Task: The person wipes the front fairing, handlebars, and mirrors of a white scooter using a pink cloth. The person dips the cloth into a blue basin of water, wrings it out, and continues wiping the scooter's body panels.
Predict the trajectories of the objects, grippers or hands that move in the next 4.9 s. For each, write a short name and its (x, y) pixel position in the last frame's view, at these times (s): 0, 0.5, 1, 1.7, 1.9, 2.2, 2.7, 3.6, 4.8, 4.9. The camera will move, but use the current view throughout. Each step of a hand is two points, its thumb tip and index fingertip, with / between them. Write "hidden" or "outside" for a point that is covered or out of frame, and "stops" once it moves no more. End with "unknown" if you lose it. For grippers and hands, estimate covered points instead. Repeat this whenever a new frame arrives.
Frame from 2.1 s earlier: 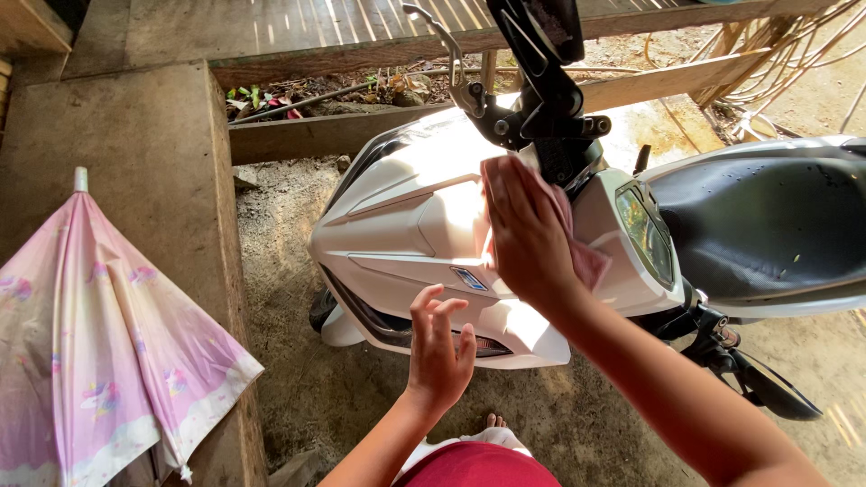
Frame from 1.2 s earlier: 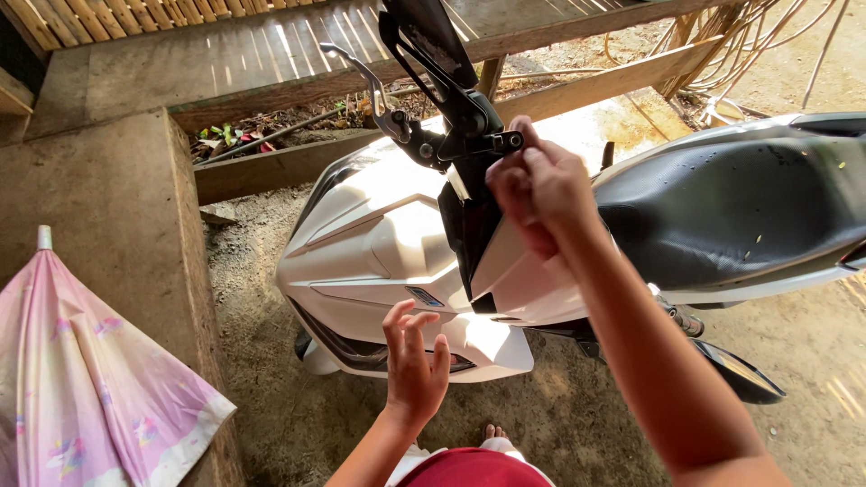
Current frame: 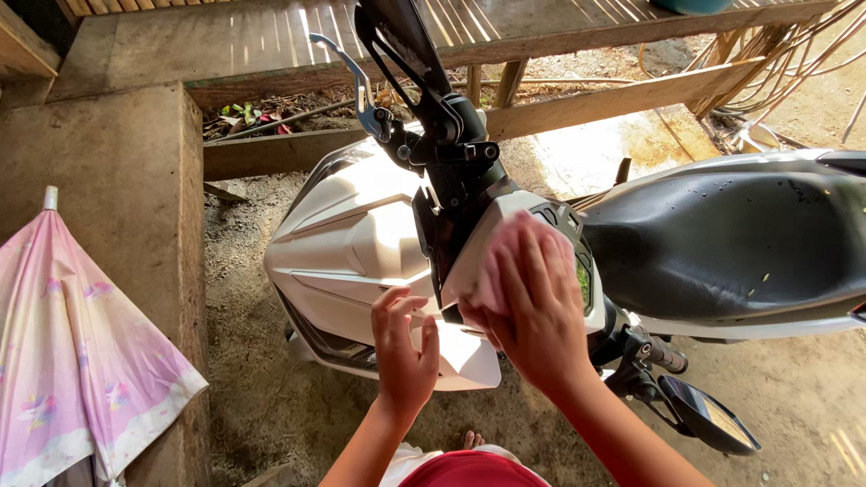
pink cloth: (511, 260) (539, 267) (481, 292) (489, 303) (462, 333) (443, 347) (414, 350) (444, 284) (503, 235) (499, 217)
left hand: (431, 317)/(424, 305) (462, 325)/(456, 310) (472, 336)/(459, 310) (444, 320)/(412, 294) (433, 309)/(456, 315) (427, 342)/(410, 297) (405, 361)/(414, 345) (408, 320)/(410, 282) (522, 271)/(503, 221) (517, 240)/(501, 189)
right hand: (478, 308)/(504, 250) (480, 306)/(510, 251) (454, 326)/(448, 282) (475, 333)/(462, 305) (461, 338)/(447, 319) (459, 294)/(443, 288) (453, 318)/(447, 294) (455, 277)/(467, 222) (549, 276)/(567, 247) (545, 276)/(565, 247)

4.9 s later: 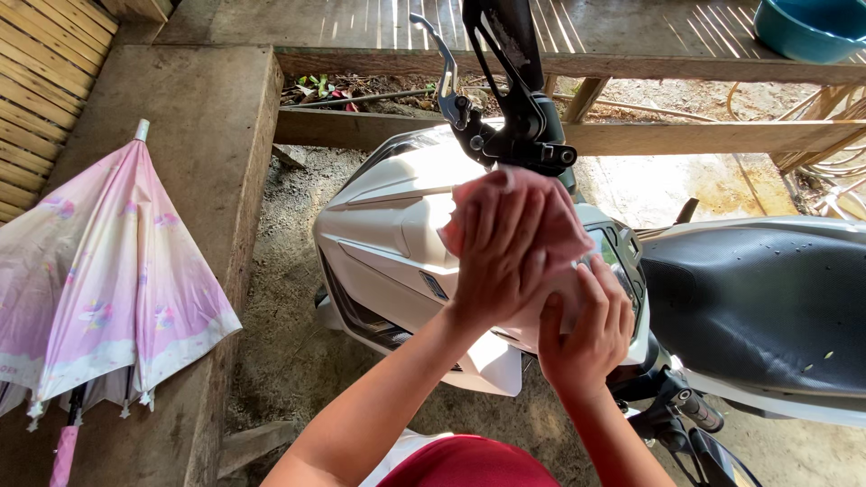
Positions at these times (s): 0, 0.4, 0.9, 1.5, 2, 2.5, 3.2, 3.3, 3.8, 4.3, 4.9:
pink cloth: (525, 222) (526, 194) (530, 190) (549, 187) (496, 292) (490, 207) (504, 337) (515, 349) (532, 352) (544, 387) (525, 251)
left hand: (538, 248)/(533, 195) (548, 203)/(532, 176) (535, 213)/(517, 161) (615, 216)/(601, 174) (511, 301)/(482, 250) (467, 181)/(482, 174) (478, 310)/(495, 302) (482, 316)/(506, 305) (520, 329)/(536, 325) (534, 371)/(522, 339) (528, 257)/(516, 210)
right hand: (559, 289)/(584, 263) (554, 292)/(582, 263) (556, 288)/(584, 259) (562, 296)/(583, 269) (577, 299)/(589, 284) (574, 302)/(582, 293) (582, 308)/(590, 300) (593, 310)/(603, 302) (717, 391)/(725, 391) (700, 396)/(712, 389) (692, 392)/(697, 383)

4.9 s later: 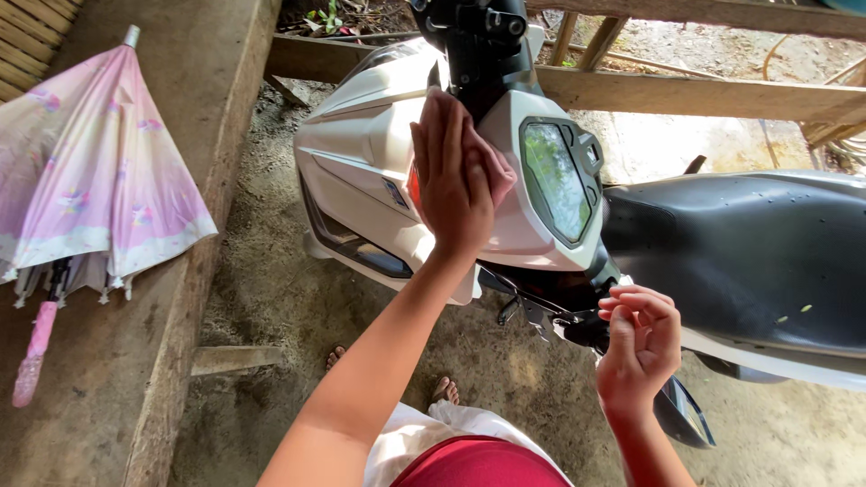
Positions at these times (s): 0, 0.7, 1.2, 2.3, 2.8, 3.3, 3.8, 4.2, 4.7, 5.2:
pink cloth: (467, 156) (579, 233) (495, 247) (493, 182) (457, 211) (562, 212) (506, 227) (537, 193) (590, 211) (560, 148)
left hand: (469, 160)/(461, 113) (648, 247)/(644, 203) (494, 222)/(529, 216) (349, 244)/(366, 242) (353, 251)/(367, 252) (373, 260)/(385, 262) (409, 252)/(423, 254) (433, 265)/(448, 265) (425, 286)/(438, 280) (436, 274)/(450, 269)
right hand: (624, 310)/(628, 300) (679, 334)/(683, 324) (568, 322)/(570, 317) (450, 221)/(451, 164) (426, 210)/(427, 182) (520, 227)/(541, 189) (471, 234)/(454, 203) (461, 225)/(466, 180) (556, 218)/(577, 179) (501, 161)/(514, 116)

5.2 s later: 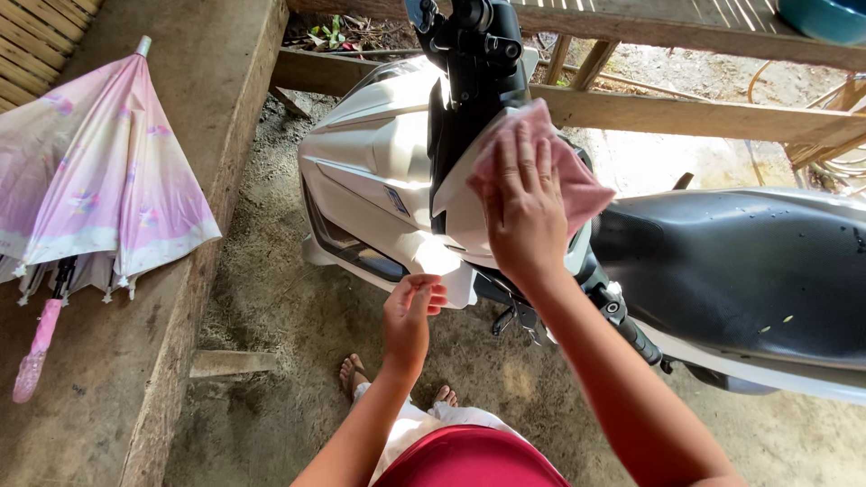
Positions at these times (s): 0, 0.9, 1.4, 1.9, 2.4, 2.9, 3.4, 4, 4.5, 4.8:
pink cloth: (541, 169) (515, 150) (578, 159) (575, 255) (561, 224) (591, 305) (557, 310) (524, 286) (505, 154) (496, 205)
left hand: (425, 288)/(439, 283) (414, 261)/(429, 260) (404, 264)/(419, 264) (422, 275)/(435, 277) (463, 274)/(475, 276) (443, 308)/(456, 302) (432, 320)/(443, 312) (338, 319)/(351, 310) (352, 292)/(367, 287) (351, 292)/(366, 286)
right hand: (486, 181)/(498, 139) (459, 178)/(465, 167) (578, 148)/(570, 156) (518, 255)/(560, 231) (535, 252)/(585, 189) (558, 343)/(560, 310) (516, 335)/(501, 291) (477, 292)/(475, 263) (455, 173)/(477, 116) (439, 220)/(441, 175)

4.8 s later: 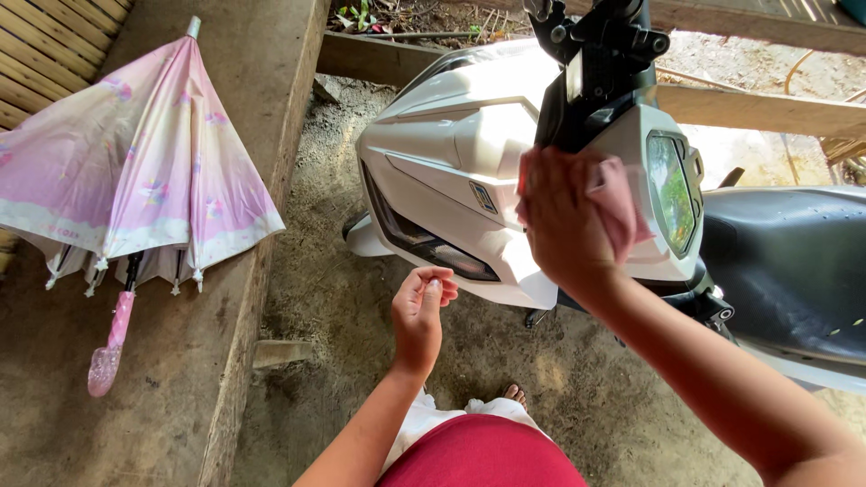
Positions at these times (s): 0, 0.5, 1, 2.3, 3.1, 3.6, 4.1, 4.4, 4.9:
pink cloth: (595, 200) (588, 112) (587, 207) (635, 155) (626, 145) (623, 207) (639, 229) (631, 206) (629, 207)
left hand: (435, 282)/(450, 276) (436, 280)/(450, 276) (477, 279)/(491, 277) (505, 270)/(517, 267) (517, 274)/(528, 269) (543, 267)/(554, 261) (544, 275)/(556, 269) (535, 281)/(547, 273) (527, 289)/(536, 279)
right hand: (529, 213)/(535, 165) (520, 129)/(528, 87) (542, 208)/(534, 183) (635, 170)/(628, 159) (643, 136)/(601, 152) (636, 176)/(596, 179) (623, 264)/(623, 241) (596, 246)/(608, 175) (596, 251)/(602, 189)

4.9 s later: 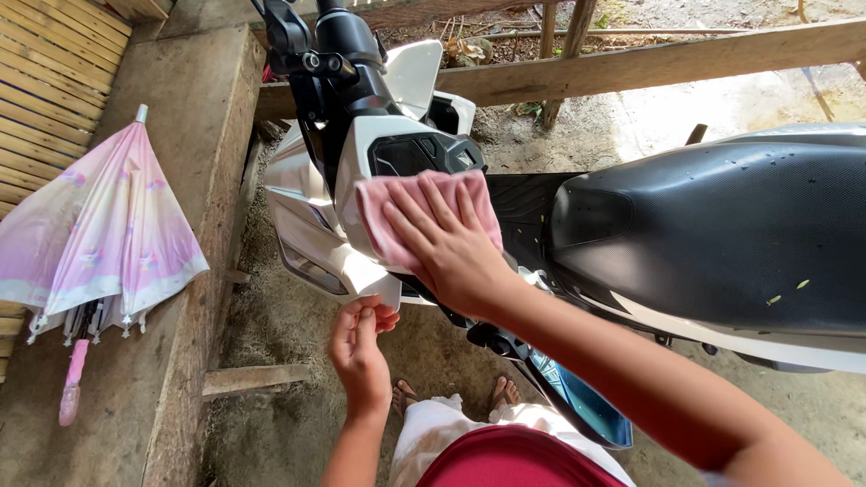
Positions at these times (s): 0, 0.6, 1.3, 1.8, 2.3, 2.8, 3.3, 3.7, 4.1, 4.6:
pink cloth: (428, 216) (409, 281) (503, 285) (496, 231) (505, 250) (504, 246) (503, 242) (483, 162) (486, 196) (436, 132)
left hand: (366, 310)/(378, 299) (334, 305)/(344, 293) (335, 334)/(347, 320) (340, 331)/(351, 318) (363, 323)/(376, 311) (382, 301)/(395, 292) (360, 302)/(372, 292) (416, 273)/(378, 232) (375, 257)/(357, 228) (338, 258)/(341, 244)
right hand: (408, 265)/(386, 208) (420, 294)/(400, 269) (477, 336)/(455, 300) (497, 231)/(490, 248) (508, 254)/(510, 283) (501, 252)/(502, 269) (479, 246)/(489, 231) (488, 156)/(494, 140) (480, 214)/(479, 198) (412, 129)/(423, 132)

